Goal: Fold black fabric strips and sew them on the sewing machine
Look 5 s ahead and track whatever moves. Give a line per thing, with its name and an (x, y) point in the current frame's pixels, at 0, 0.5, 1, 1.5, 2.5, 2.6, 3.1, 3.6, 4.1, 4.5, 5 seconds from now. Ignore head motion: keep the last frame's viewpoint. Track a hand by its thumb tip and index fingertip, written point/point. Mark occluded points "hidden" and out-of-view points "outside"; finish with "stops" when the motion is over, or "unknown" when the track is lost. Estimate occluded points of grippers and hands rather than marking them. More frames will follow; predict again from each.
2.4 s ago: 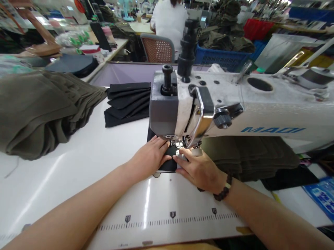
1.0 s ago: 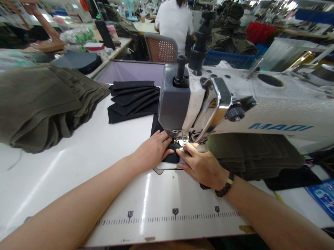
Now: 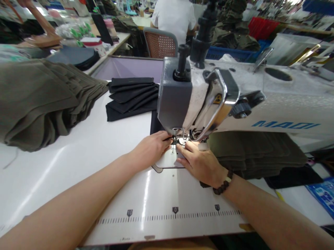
folded black fabric strip: (157, 125) (156, 125) (137, 143) (137, 153) (141, 156) (141, 154) (142, 138) (143, 132) (138, 131) (124, 126) (151, 159)
left hand: (171, 146)/(171, 145) (171, 144)/(173, 143) (173, 154)/(169, 151) (176, 158)/(170, 154) (169, 172)/(178, 166) (169, 169)/(177, 163) (168, 152)/(174, 149) (168, 146)/(173, 143) (165, 145)/(170, 139) (125, 132)/(142, 116) (147, 173)/(154, 162)
right hand: (179, 159)/(177, 147) (178, 159)/(178, 148) (178, 159)/(176, 146) (179, 158)/(176, 147) (181, 171)/(181, 168) (181, 169)/(179, 165) (179, 159)/(177, 149) (179, 159)/(177, 148) (179, 159)/(175, 150) (180, 159)/(176, 151) (180, 160)/(178, 152)

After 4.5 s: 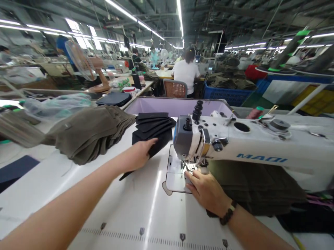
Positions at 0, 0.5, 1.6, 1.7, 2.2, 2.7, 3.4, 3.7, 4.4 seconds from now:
folded black fabric strip: (149, 149) (165, 179) (175, 161) (175, 161) (175, 161) (175, 162) (171, 150) (170, 150) (156, 174)
left hand: (149, 154)/(161, 143) (161, 191)/(167, 183) (184, 174)/(184, 168) (183, 174)/(184, 168) (184, 173)/(184, 167) (182, 183)/(181, 183) (182, 168)/(181, 168) (182, 167)/(183, 166) (183, 185)/(180, 179)
right hand: (189, 183)/(185, 175) (189, 183)/(187, 176) (193, 181)/(185, 175) (192, 180)/(185, 174) (192, 180)/(185, 174) (193, 187)/(189, 187) (194, 180)/(186, 171) stops

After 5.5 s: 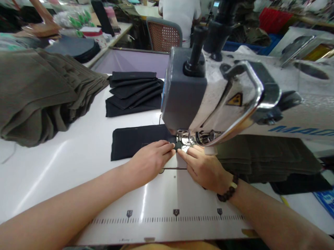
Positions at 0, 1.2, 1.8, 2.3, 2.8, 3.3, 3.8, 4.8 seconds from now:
folded black fabric strip: (143, 140) (128, 113) stops
olive fabric piece with black backing: hidden hidden (242, 160) (238, 167) (190, 222) (143, 183) (151, 185) (147, 180)
left hand: (170, 159)/(175, 154) (151, 129)/(160, 125) (156, 203)/(166, 190) (175, 209)/(191, 193) (143, 212)/(162, 210) (116, 202)/(116, 197) (115, 188)/(123, 170) (111, 190)/(118, 176)
right hand: (187, 160)/(178, 152) (192, 175)/(185, 172) (227, 157)/(227, 158) (263, 158)/(251, 155) outside/(207, 246) (187, 195)/(182, 192) (185, 184)/(183, 183) (184, 182)/(178, 177)

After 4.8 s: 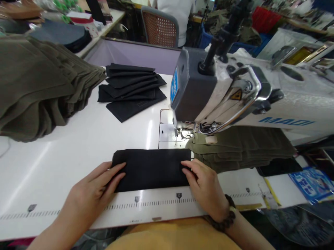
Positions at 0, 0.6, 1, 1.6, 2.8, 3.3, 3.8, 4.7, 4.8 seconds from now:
olive fabric piece with black backing: (152, 169) (150, 169) (151, 169) (154, 170) (152, 163) (149, 160) (151, 163) (167, 131) (167, 131)
left hand: (120, 179)/(124, 166) (117, 177)/(121, 165) (120, 175)/(122, 165) (117, 171)/(125, 163) (146, 164)/(149, 155) (144, 166)/(149, 154) (139, 171)/(149, 160) (176, 141)/(176, 130) (175, 140)/(175, 128)
right hand: (186, 169)/(180, 165) (185, 167)/(179, 163) (185, 167)/(178, 161) (183, 168)/(179, 162) (150, 172)/(154, 163) (156, 165)/(153, 156) (157, 179)/(162, 154) (182, 157)/(180, 149) (182, 156)/(179, 148)

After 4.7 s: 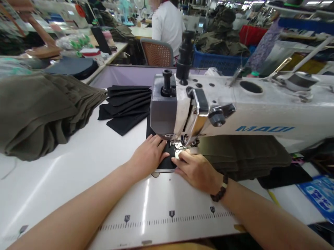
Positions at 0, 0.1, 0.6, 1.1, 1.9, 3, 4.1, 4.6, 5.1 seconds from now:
olive fabric piece with black backing: (160, 144) (159, 144) (159, 142) (160, 140) (153, 130) (137, 164) (138, 140) (138, 138) (141, 154)
left hand: (169, 153)/(169, 142) (168, 153)/(168, 141) (168, 150)/(169, 140) (167, 150)/(167, 145) (168, 151)/(167, 153) (167, 179)/(173, 175) (165, 152)/(168, 151) (161, 152)/(167, 146) (125, 140)/(130, 119)
right hand: (175, 171)/(173, 162) (175, 169)/(172, 161) (175, 167)/(172, 159) (175, 166)/(172, 156) (173, 163)/(172, 152) (175, 173)/(175, 169) (173, 164)/(173, 154) (173, 164)/(173, 155) (174, 165)/(173, 157)

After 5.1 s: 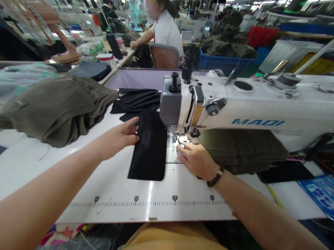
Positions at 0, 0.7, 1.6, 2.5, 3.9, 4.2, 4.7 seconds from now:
olive fabric piece with black backing: (149, 144) (165, 140) (165, 137) (160, 129) (145, 142) (146, 151) (146, 152)
left hand: (136, 131)/(140, 114) (172, 150)/(173, 142) (172, 144)/(172, 141) (172, 147)/(173, 148) (172, 149)/(171, 148) (173, 154)/(171, 152) (167, 166)/(174, 161)
right hand: (178, 157)/(177, 150) (179, 158)/(177, 151) (179, 154)/(176, 146) (179, 153)/(177, 149) (179, 153)/(175, 146) (179, 154)/(176, 150) (178, 164)/(178, 163)

